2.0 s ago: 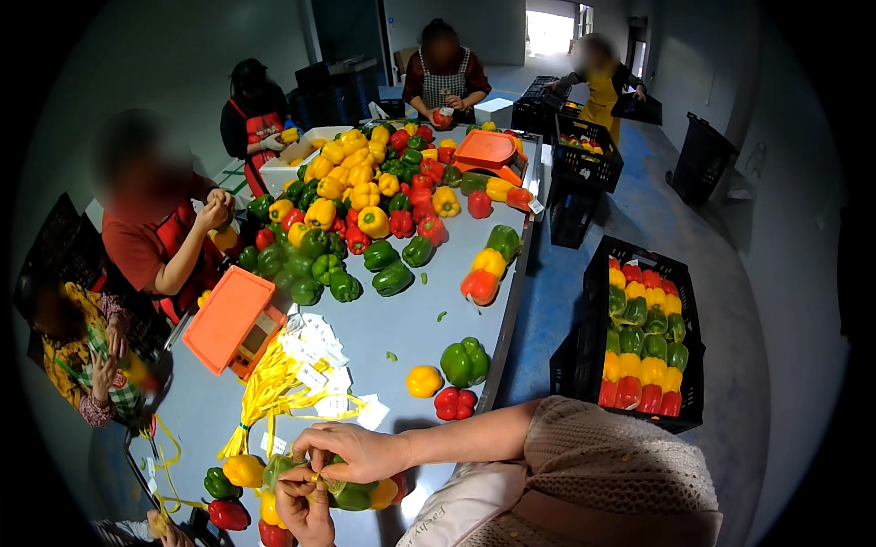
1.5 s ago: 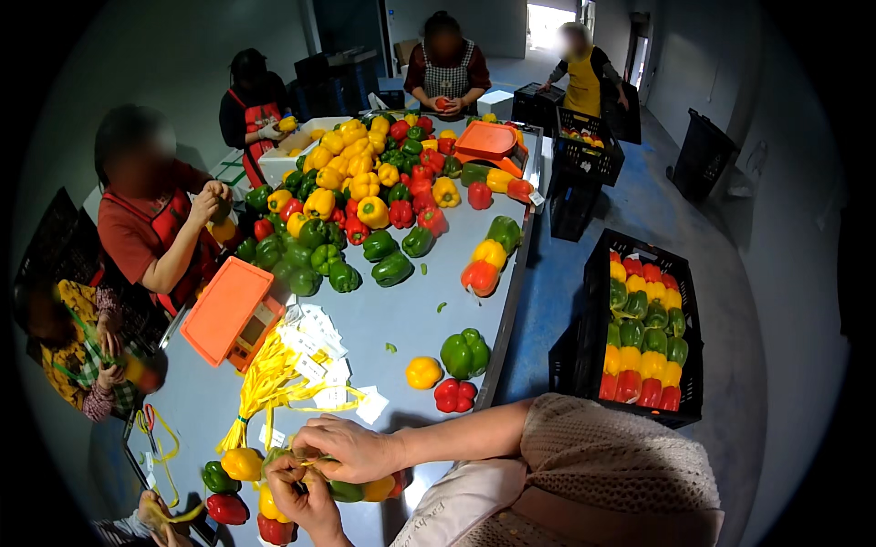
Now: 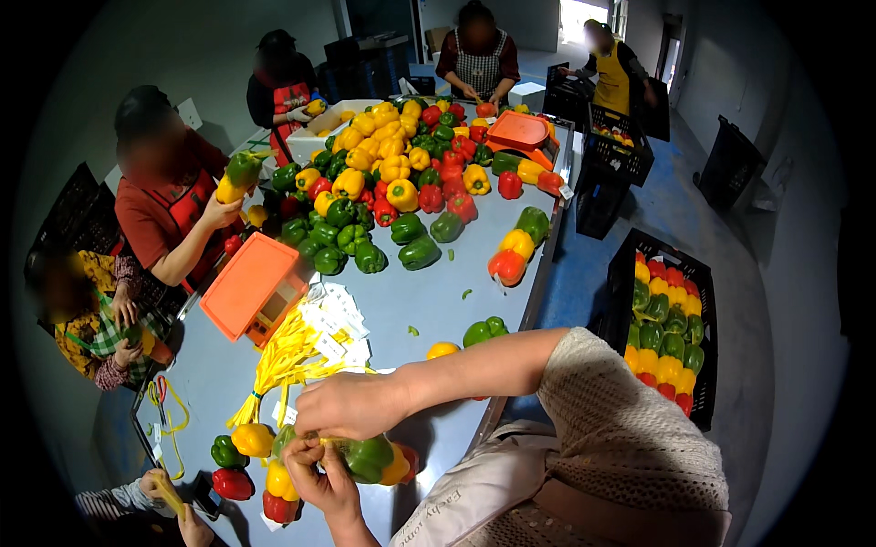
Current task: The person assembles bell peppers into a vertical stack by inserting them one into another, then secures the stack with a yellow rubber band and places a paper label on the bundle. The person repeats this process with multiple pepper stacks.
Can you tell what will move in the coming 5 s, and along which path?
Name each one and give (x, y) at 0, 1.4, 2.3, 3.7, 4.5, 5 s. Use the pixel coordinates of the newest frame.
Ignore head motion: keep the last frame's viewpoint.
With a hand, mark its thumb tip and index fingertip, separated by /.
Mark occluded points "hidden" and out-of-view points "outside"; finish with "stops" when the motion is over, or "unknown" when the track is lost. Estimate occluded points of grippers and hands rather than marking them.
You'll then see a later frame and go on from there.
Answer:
left hand: (326, 445)/(319, 455) (342, 438)/(354, 441) (352, 454)/(357, 454) (360, 443)/(352, 438) (343, 458)/(342, 457) (342, 443)/(331, 444)
right hand: (327, 438)/(316, 434) (350, 404)/(354, 410) (337, 416)/(332, 423) (344, 437)/(353, 437) (332, 425)/(326, 419) (344, 453)/(337, 443)

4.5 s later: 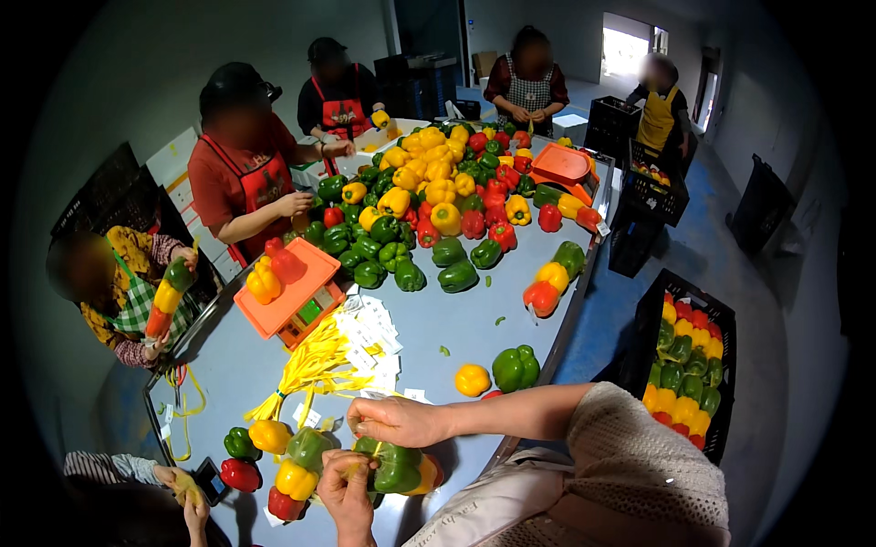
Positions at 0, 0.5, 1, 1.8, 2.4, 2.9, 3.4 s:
left hand: (365, 461)/(364, 461) (366, 447)/(355, 446) (376, 453)/(369, 448) (355, 451)/(341, 454) (366, 466)/(353, 473) (359, 463)/(349, 465) (359, 468)/(355, 471)
right hand: (359, 429)/(354, 423) (368, 456)/(362, 446) (356, 474)/(347, 455) (373, 454)/(364, 446) (371, 454)/(358, 444) (367, 456)/(354, 446) (372, 455)/(351, 441)

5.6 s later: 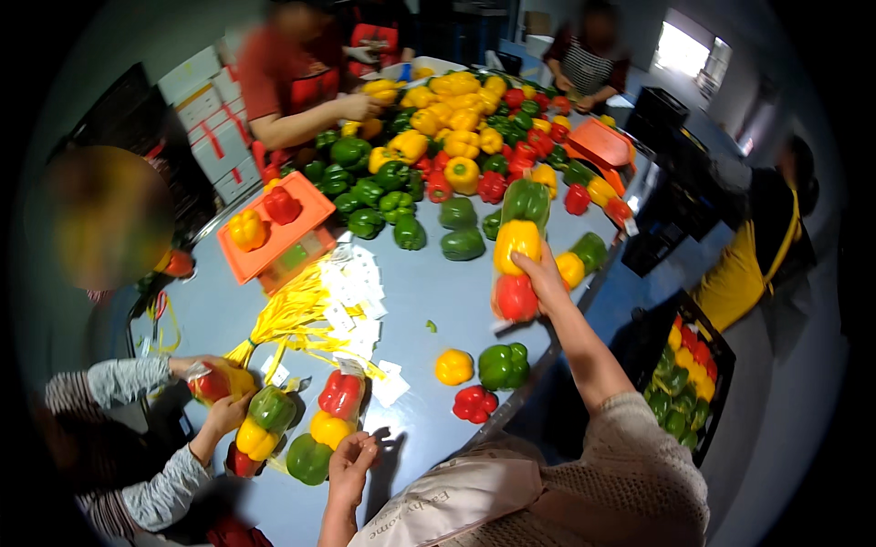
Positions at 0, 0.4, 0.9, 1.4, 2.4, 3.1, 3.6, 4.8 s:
netted stack of three peppers: (517, 249) (321, 409) (240, 429) (215, 448) (438, 286) (538, 229) (528, 233) (528, 233)
netted stack of three peppers: (331, 425) (331, 425) (331, 425) (331, 425) (331, 425) (331, 425) (331, 425) (284, 464)
left hand: (373, 444)/(368, 432) (322, 406)/(321, 366) (228, 463)/(222, 436) (233, 483)/(217, 454) (381, 371)/(348, 327) (333, 444)/(333, 438) (311, 465)/(275, 446) (276, 442)/(254, 420)
right hand: (512, 258)/(521, 235) (360, 398)/(343, 363) (242, 373)/(232, 386) (240, 341)/(229, 346) (454, 276)/(429, 269) (536, 237)/(545, 229) (391, 377)/(355, 354) (347, 428)/(363, 414)

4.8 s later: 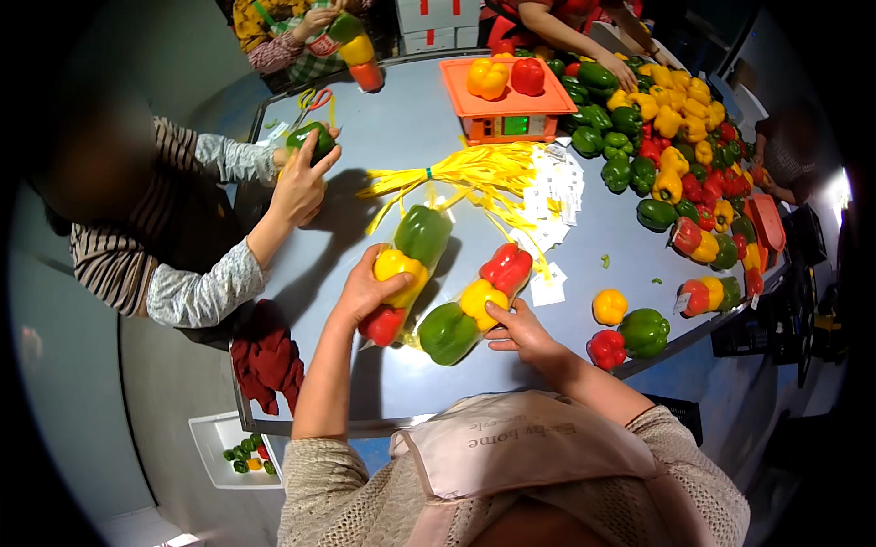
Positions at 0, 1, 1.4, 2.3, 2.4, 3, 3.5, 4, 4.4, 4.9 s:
netted stack of three peppers: (482, 302) (499, 289) (561, 266) (646, 270) (666, 278) (731, 255) (723, 258) (715, 260) stops
netted stack of three peppers: (400, 276) (362, 287) (396, 283) (441, 293) (459, 287) (656, 240) (749, 269) (732, 278) stops
left hand: (411, 280)/(391, 247) (328, 274)/(382, 249) (350, 274)/(394, 247) (411, 268)/(447, 265) (432, 259)/(461, 259) (656, 221)/(646, 211) (747, 285)/(753, 242) (725, 298)/(732, 259) (582, 258)/(566, 239) (603, 359)/(604, 289)
right hand: (487, 305)/(497, 301) (521, 289)/(507, 276) (597, 265)/(544, 269) (653, 286)/(627, 253) (679, 287)/(643, 265) (724, 274)/(722, 273) (730, 319)/(729, 315) (733, 308)/(736, 303) (728, 298)/(730, 288) (638, 348)/(643, 306)

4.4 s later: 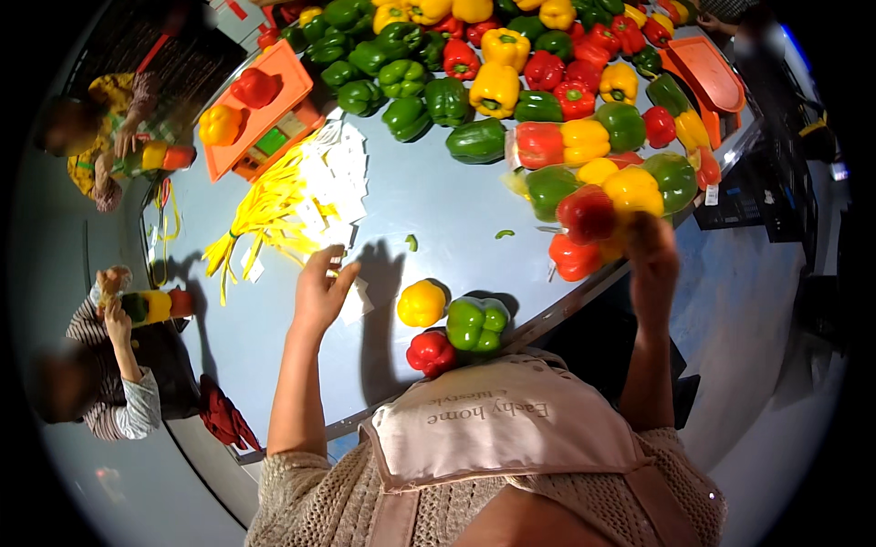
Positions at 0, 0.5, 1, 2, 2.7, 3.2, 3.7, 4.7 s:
yellow bell pepper: (422, 304) (426, 304) (304, 345) (276, 330) stops
green bell pepper: (476, 324) (470, 322) (343, 354) (301, 324) stops
red bell pepper: (431, 353) (434, 356) (321, 383) (282, 362) stops
yellow mesh sleeve with label: hidden hidden hidden (429, 234) (310, 367) (318, 400) (324, 390) (313, 412)
left hand: (361, 267)/(345, 248) (442, 360)/(415, 282) (332, 380)/(297, 327) (261, 342)/(250, 329) (203, 324)/(218, 316) (320, 396)/(332, 399) (318, 401)/(313, 388) (258, 376)/(268, 387)
right hand: (628, 238)/(631, 218) (477, 345)/(481, 283) (350, 373)/(346, 319) (461, 233)/(462, 225) (382, 375)/(385, 366) (307, 401)/(307, 393) (310, 398)/(311, 381) (333, 383)/(330, 373)

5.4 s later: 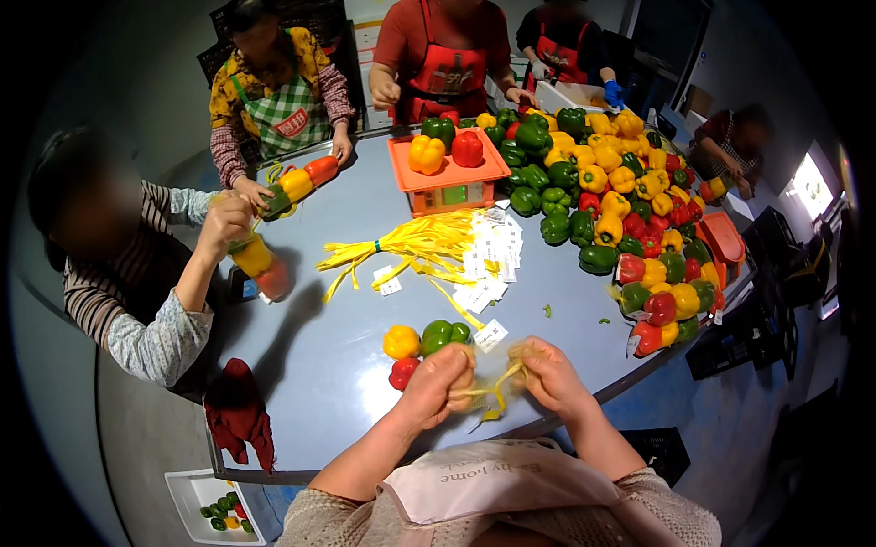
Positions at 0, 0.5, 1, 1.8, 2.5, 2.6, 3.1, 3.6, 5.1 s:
yellow mesh sleeve with label: (493, 390) (487, 386) (474, 379) (468, 381) (451, 385) (451, 386) (451, 387) (421, 397) (412, 376)
left hand: (467, 362)/(471, 368) (454, 351)/(461, 350) (448, 347)/(456, 345) (444, 366)/(455, 360) (423, 367)/(431, 365) (427, 369)/(430, 376) (435, 400)/(440, 396) (411, 396)/(409, 388) (401, 367)/(400, 354)
right hand: (519, 354)/(511, 355) (509, 363)/(502, 363) (505, 377)/(499, 376) (501, 362)/(490, 358) (484, 374)/(476, 379) (489, 360)/(482, 367) (481, 368)/(468, 368) (437, 382)/(438, 389) (419, 352)/(414, 328)

